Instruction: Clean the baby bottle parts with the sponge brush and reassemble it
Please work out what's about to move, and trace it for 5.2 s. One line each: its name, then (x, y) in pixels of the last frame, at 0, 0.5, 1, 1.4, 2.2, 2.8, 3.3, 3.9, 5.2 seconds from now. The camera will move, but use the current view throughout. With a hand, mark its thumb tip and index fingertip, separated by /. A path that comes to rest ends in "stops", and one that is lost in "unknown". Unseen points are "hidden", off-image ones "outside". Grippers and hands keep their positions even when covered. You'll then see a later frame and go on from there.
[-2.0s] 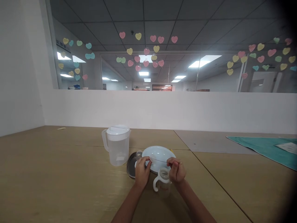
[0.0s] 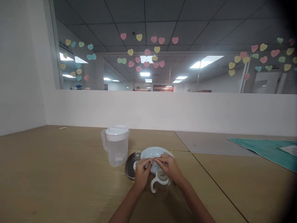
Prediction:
white collar with nipple: (135, 165) (135, 165) (135, 165) (135, 165) (135, 165) (135, 165) (135, 165) (135, 165) (136, 156)
thin wire cleaning brush: (155, 161) (154, 160) (156, 161) (170, 154) hidden hidden (152, 163) stops
clear straw with round disc: (152, 161) (153, 159) (156, 163) (154, 164) (155, 165) (153, 160) (158, 163) (170, 149) (159, 168)
left hand: (153, 162)/(155, 160) (152, 160)/(155, 158) (154, 164)/(157, 162) (152, 164)/(155, 163) (153, 165)/(156, 164) (151, 163)/(152, 166) (156, 186)/(158, 176) (158, 183)/(161, 173) (133, 157)/(135, 154)
right hand: (156, 160)/(154, 163) (161, 158)/(157, 160) (174, 156)/(170, 158) (192, 151)/(187, 153) (158, 162)/(156, 163) (156, 160)/(153, 161) (161, 162)/(158, 162) (170, 150)/(168, 150) (165, 168)/(156, 163)

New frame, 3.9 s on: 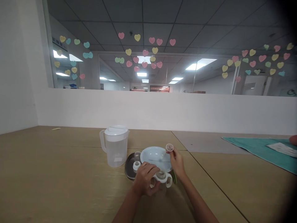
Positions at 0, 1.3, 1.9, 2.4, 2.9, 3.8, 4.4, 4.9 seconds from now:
white collar with nipple: (137, 165) (135, 156) (157, 164) (159, 160) (158, 159) (165, 153) (168, 171) (163, 170)
clear straw with round disc: (169, 148) (160, 167) (163, 173) (163, 173) (163, 173) (163, 173) hidden hidden
left hand: (159, 182)/(161, 171) (133, 157)/(134, 154) (152, 168)/(155, 163) (149, 164)/(152, 162) (149, 164)/(153, 165) (144, 160)/(146, 158) (162, 183)/(160, 166) (164, 182)/(162, 164)
right hand: (169, 149)/(167, 149) (165, 166)/(157, 162) (157, 162)/(153, 155) (157, 165)/(154, 155) (157, 164)/(154, 153) (164, 157)/(163, 149) (169, 177)/(172, 166) (165, 175)/(163, 161)

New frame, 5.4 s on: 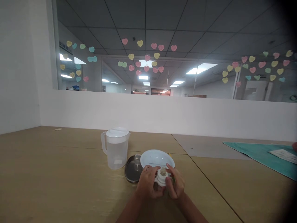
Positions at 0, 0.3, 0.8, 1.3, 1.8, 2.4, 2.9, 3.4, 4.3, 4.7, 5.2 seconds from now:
left hand: (163, 186)/(162, 169) (162, 186)/(161, 171) (162, 186)/(162, 167) (162, 186)/(161, 166) (163, 186)/(162, 171) (164, 186)/(163, 168) (163, 187)/(162, 170) (164, 187)/(162, 171) (141, 164)/(139, 155) (135, 172)/(139, 155) (137, 173)/(139, 158)
right hand: (169, 178)/(168, 166) (167, 176)/(167, 167) (167, 169)/(162, 170) (164, 165)/(161, 171) (165, 163)/(163, 162) (171, 180)/(168, 181) (170, 174)/(166, 173) (172, 170)/(170, 169) (168, 170)/(165, 170) stops

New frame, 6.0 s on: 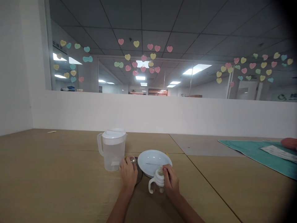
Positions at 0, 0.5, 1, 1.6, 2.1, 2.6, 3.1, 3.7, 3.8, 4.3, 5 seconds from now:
clear bottle cap: (132, 161) (160, 170) (161, 170) (161, 170) (162, 170) (163, 170) (163, 171) (160, 170) (161, 169) (164, 171) (168, 166)
left hand: (133, 163)/(132, 158) (156, 178)/(155, 169) (158, 178)/(159, 168) (161, 181)/(162, 165) (162, 182)/(162, 166) (162, 182)/(163, 166) (162, 182)/(163, 167) (161, 183)/(155, 161) (161, 182)/(154, 161) (163, 185)/(157, 166) (162, 184)/(159, 165)
right hand: (165, 169)/(161, 172) (164, 170)/(160, 170) (168, 171)/(163, 165) (164, 174)/(163, 164) (163, 173)/(163, 163) (163, 172)/(163, 163) (163, 171)/(163, 164) (160, 175)/(160, 162) (160, 173)/(159, 162) (164, 172)/(163, 162) (167, 165)/(168, 156)

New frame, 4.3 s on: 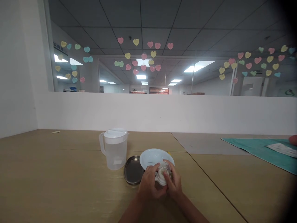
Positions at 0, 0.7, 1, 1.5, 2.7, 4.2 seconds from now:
white collar with nipple: (162, 176) (161, 173) (161, 174) (161, 173) (162, 173) (181, 157)
clear bottle cap: (166, 170) (170, 165) (164, 164) hidden hidden (167, 166)
right hand: (166, 171)/(165, 161) (169, 164)/(170, 155) (165, 166)/(161, 160) (166, 163)/(165, 156) (167, 178)/(165, 164) (176, 156)/(184, 156)

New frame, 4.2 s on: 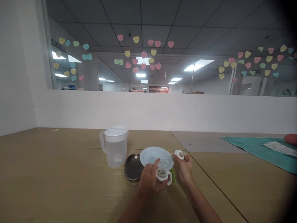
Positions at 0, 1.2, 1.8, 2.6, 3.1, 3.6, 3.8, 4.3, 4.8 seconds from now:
translucent plastic pitcher: (116, 147) (116, 147) (116, 147) (116, 147) (116, 147) (116, 144) (115, 143) (114, 144) (126, 146)
white collar with nipple: (180, 155) (172, 156) (173, 154) (177, 157) (169, 154) (171, 158) (167, 160) (160, 162) (160, 162)
left hand: (166, 179)/(160, 158) (166, 179)/(161, 160) (166, 180)/(161, 160) (165, 179)/(161, 160) (130, 158)/(118, 151) (124, 155)/(107, 152) (124, 153)/(105, 150) (121, 154)/(104, 151) (124, 157)/(116, 148)
right hand: (175, 154)/(183, 154) (169, 158)/(173, 156) (171, 156)/(173, 151) (175, 156)/(175, 153) (173, 162)/(165, 153) (168, 158)/(170, 152) (168, 160)/(166, 158) (167, 161)/(165, 163) (166, 163)/(165, 168)

